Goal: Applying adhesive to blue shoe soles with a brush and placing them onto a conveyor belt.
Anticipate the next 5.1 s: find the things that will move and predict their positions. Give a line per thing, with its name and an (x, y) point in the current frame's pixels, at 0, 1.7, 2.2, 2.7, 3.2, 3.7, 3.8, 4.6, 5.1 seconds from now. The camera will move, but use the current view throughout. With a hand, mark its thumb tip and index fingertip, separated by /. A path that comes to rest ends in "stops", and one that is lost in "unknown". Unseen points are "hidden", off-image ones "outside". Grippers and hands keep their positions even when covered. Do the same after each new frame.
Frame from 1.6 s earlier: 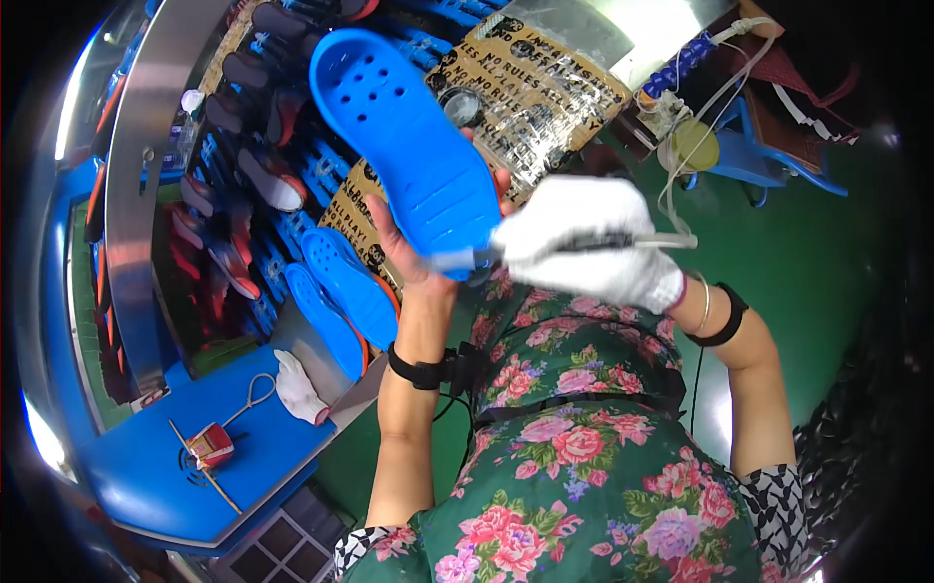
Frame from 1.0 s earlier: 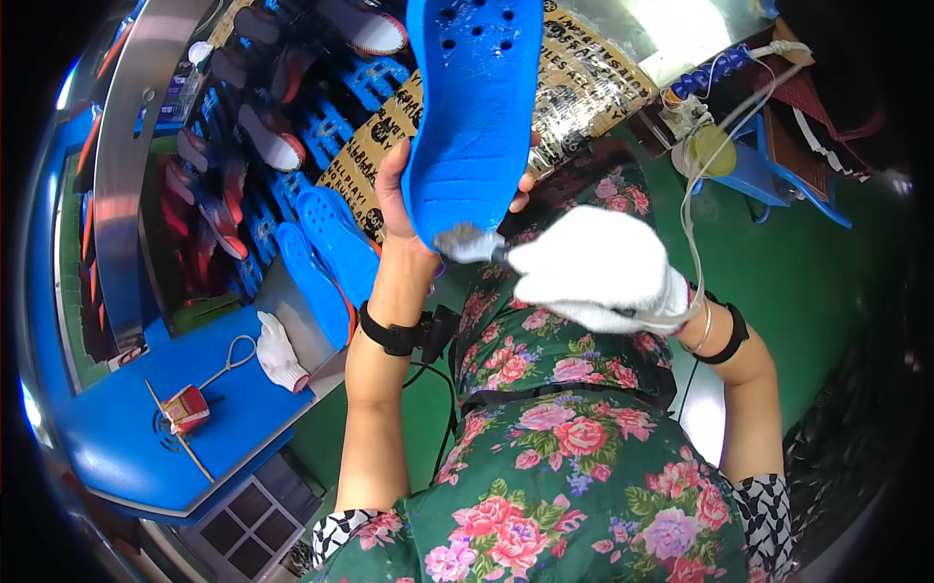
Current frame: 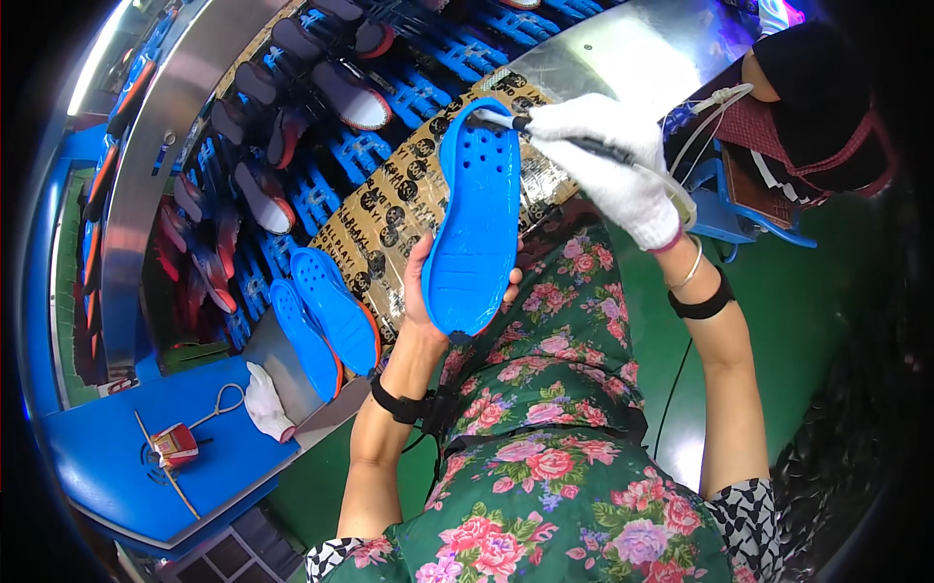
glue brush with feed tube: (533, 127) (507, 201) (541, 170) (559, 166) (523, 183) (503, 178) (492, 180) (458, 198) (439, 224)
blue shoe sole: (476, 219) (173, 5) (169, 9) (169, 9) (169, 9) (169, 9) (169, 9) hidden hidden
blue shoe sole: hidden hidden hidden hidden hidden outside (214, 2) (442, 262) (436, 263)
right hand: (548, 147)/(544, 129) (529, 201)/(524, 186) (560, 176)/(557, 166) (577, 174)/(571, 163) (542, 185)/(534, 173) (513, 180)/(509, 166) (514, 178)/(510, 164) (489, 194)/(478, 171) (466, 238)/(460, 211)

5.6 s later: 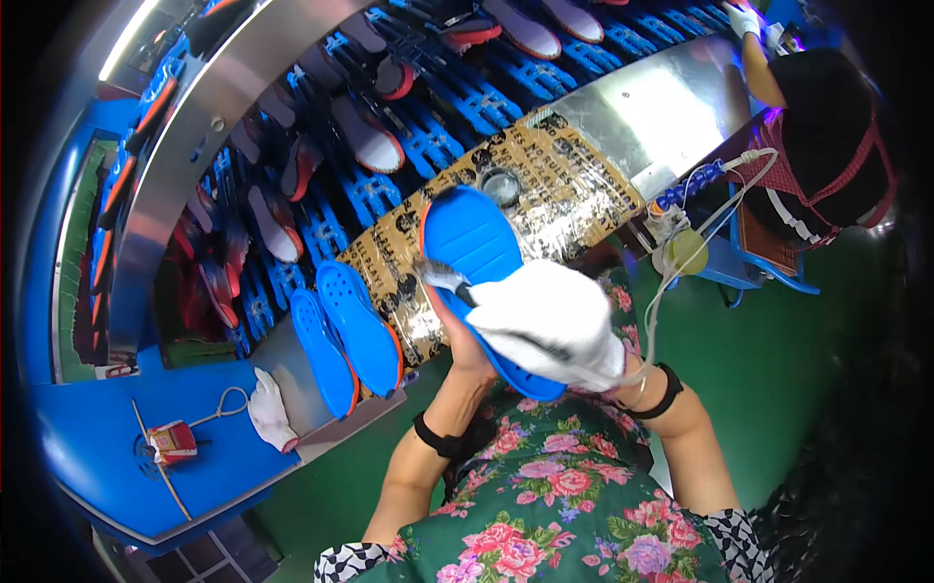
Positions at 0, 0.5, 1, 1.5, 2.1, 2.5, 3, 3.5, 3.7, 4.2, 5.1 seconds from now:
glue brush with feed tube: (470, 294) (496, 242) (478, 311) (503, 285) (494, 335) (505, 321) (496, 344) (500, 348) (508, 342) (502, 275) (508, 231)
blue shoe sole: (489, 284) (481, 283) (469, 278) (455, 273) (441, 268) (435, 254) (459, 255) (482, 252) (460, 265) (438, 301) (479, 255)
left hand: (420, 294)/(474, 251) (405, 273)/(468, 232) (396, 278)/(454, 241) (383, 267)/(479, 243) (367, 267)/(463, 252) (359, 252)/(448, 230) (377, 221)/(477, 216) (422, 194)/(507, 223) (406, 222)/(474, 228) (366, 310)/(409, 278) (422, 273)/(502, 241)
right hand: (498, 321)/(482, 305) (515, 294)/(505, 275) (506, 337)/(493, 325) (526, 322)/(520, 307) (520, 354)/(512, 339) (525, 352)/(521, 341) (522, 378)/(509, 369) (532, 374)/(524, 369) (526, 339)/(518, 326) (523, 270)/(516, 260) (536, 258)/(538, 241)

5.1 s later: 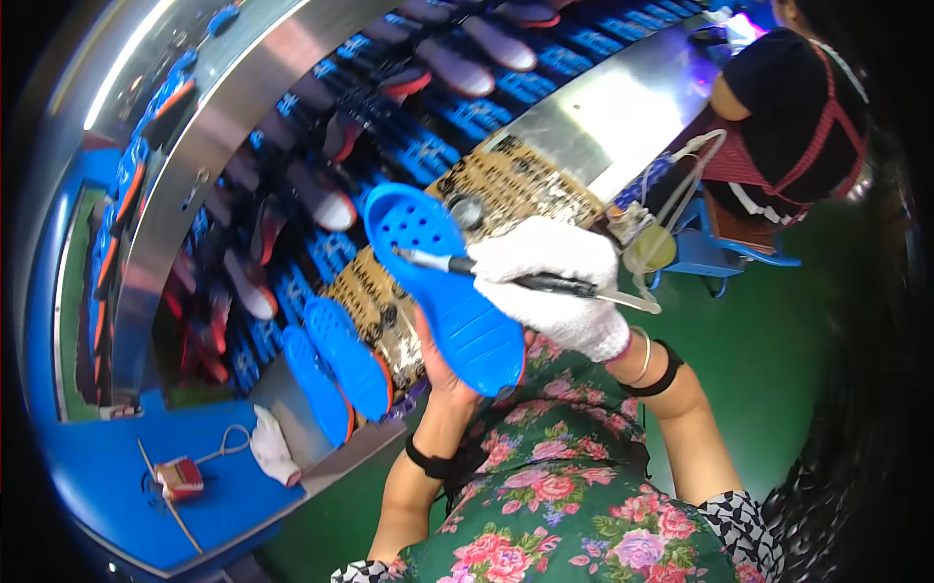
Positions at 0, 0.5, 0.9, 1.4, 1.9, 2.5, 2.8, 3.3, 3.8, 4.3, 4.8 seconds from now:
glue brush with feed tube: (463, 265) (431, 297) (449, 304) (459, 286) (461, 354) (469, 372) (471, 389) (473, 408) (459, 369) (482, 321) (486, 362)
blue shoe sole: (447, 289) (447, 296) (441, 295) (418, 276) (404, 274) (412, 269) (416, 277) (432, 284) (443, 277) (452, 283) (435, 292)
left hand: (398, 310)/(468, 272) (424, 322)/(465, 291) (415, 316)/(463, 281) (393, 302)/(451, 257) (373, 304)/(449, 251) (370, 300)/(444, 253) (367, 306)/(447, 257) (368, 316)/(461, 272) (373, 302)/(454, 271) (398, 293)/(460, 278) (394, 316)/(453, 293)
right hand: (491, 286)/(490, 271) (466, 328)/(448, 310) (478, 316)/(473, 301) (485, 327)/(477, 311) (489, 366)/(480, 354) (495, 379)/(487, 367) (499, 398)/(492, 389) (507, 417)/(490, 412) (487, 403)/(477, 395) (508, 328)/(505, 315) (514, 361)/(509, 350)

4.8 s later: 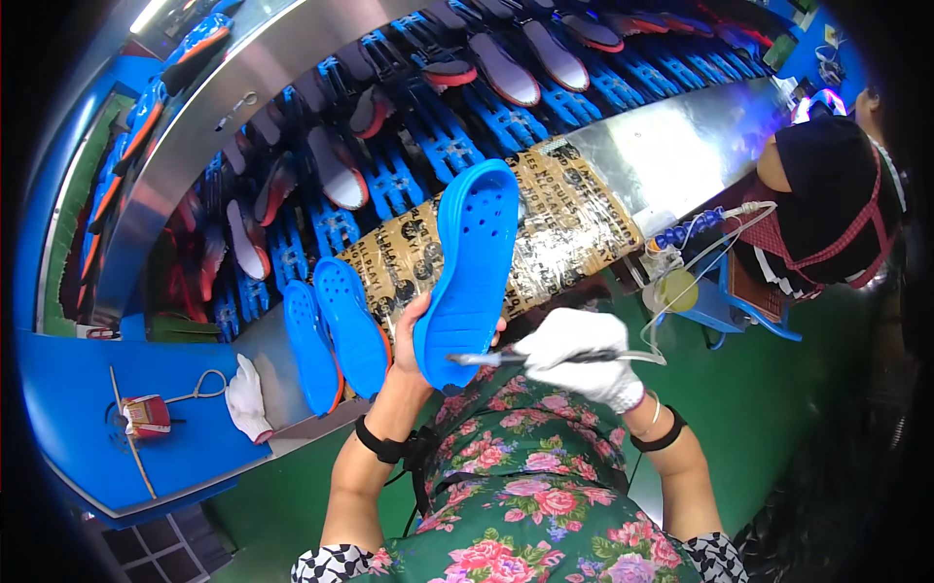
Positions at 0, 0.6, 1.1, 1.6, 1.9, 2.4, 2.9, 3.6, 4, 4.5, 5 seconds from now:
glue brush with feed tube: (511, 357) (595, 286) (588, 273) (553, 285) (542, 290) (508, 283) (421, 334) (437, 375) (463, 392) (480, 320) (480, 320)
blue shoe sole: (468, 274) (421, 252) (228, 49) outside outside hidden hidden hidden hidden hidden hidden
blue shoe sole: (352, 325) (352, 325) (352, 325) (352, 325) (352, 325) (352, 325) (348, 328) (411, 292) (442, 305) (449, 312) (440, 301)
left hand: (421, 289)/(484, 279) (353, 286)/(435, 252) (96, 144)/outside outside outside (381, 397)/(390, 407) (343, 380)/(366, 374) (342, 358)/(429, 300) (361, 354)/(440, 310) (387, 334)/(462, 305) (377, 330)/(464, 300)
right hand: (539, 362)/(539, 349) (613, 297)/(609, 280) (602, 282)/(604, 268) (574, 289)/(575, 276) (562, 294)/(561, 281) (530, 284)/(528, 270) (445, 354)/(441, 341) (481, 412)/(458, 405) (486, 393)/(483, 377) (503, 324)/(497, 312) (513, 352)/(501, 340)

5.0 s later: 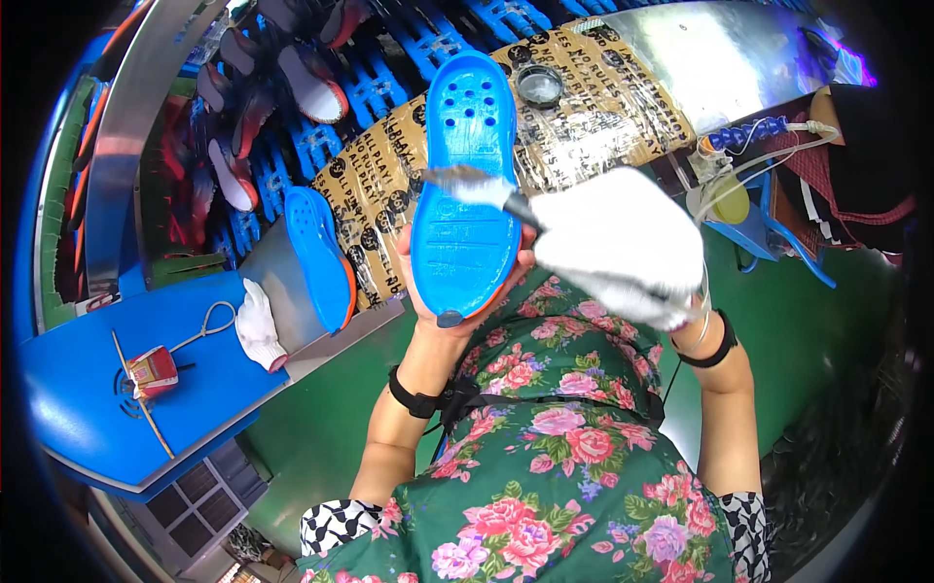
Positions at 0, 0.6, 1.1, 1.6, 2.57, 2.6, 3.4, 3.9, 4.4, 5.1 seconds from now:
glue brush with feed tube: (521, 208) (524, 284) (551, 271) (581, 172) (576, 253) (576, 256) (607, 242) (555, 282) (557, 273) (605, 203)
blue shoe sole: (467, 187) (481, 172) (502, 175) (512, 190) (528, 176) (528, 174) (532, 164) (494, 154) (502, 146) (547, 190)
left hand: (389, 228)/(494, 189) (390, 227)/(530, 195) (377, 242)/(524, 197) (403, 238)/(535, 202) (398, 238)/(520, 177) (399, 239)/(521, 178) (401, 247)/(515, 178) (384, 220)/(524, 161) (401, 236)/(513, 160) (461, 283)/(505, 183)
right hand: (562, 252)/(550, 236) (578, 340)/(549, 334) (578, 319)/(587, 301) (593, 228)/(603, 216) (588, 313)/(587, 300) (588, 315)/(587, 302) (630, 281)/(643, 266) (600, 350)/(575, 338) (599, 340)/(571, 328) (637, 205)/(625, 175)

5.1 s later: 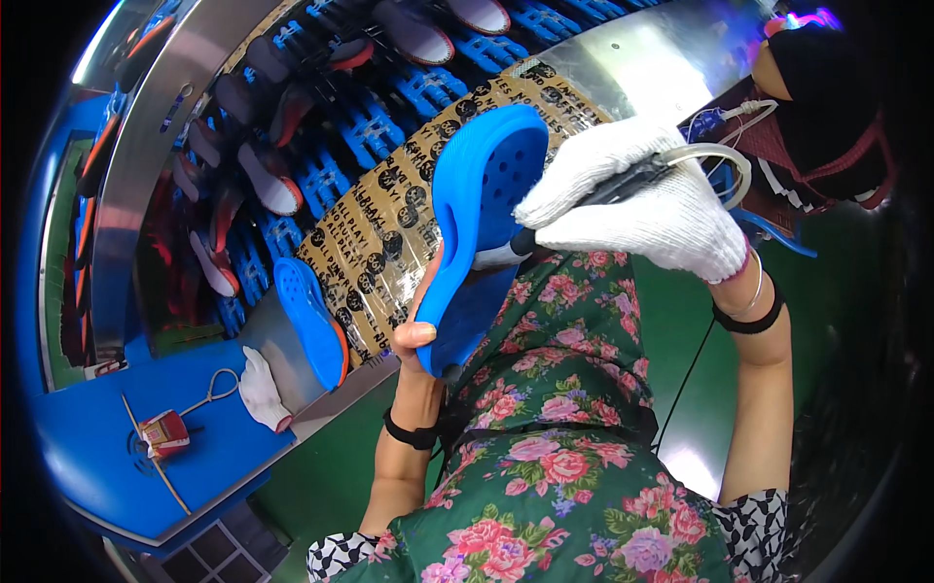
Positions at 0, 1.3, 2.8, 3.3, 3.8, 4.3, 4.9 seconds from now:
glue brush with feed tube: (524, 242) (493, 190) (516, 249) (594, 208) (526, 208) (515, 207) (543, 176)
blue shoe sole: (476, 240) (464, 255) (454, 231) (364, 198) (185, 1) outside (193, 3)
left hand: (426, 331)/(460, 235) (388, 293)/(479, 239) (369, 284)/(449, 223) (279, 299)/(364, 162) (134, 47)/outside unknown
right hand: (552, 237)/(539, 212) (526, 262)/(499, 234) (544, 306)/(533, 287) (613, 236)/(627, 223) (547, 219)/(542, 198) (536, 213)/(531, 194) (561, 186)/(557, 172)

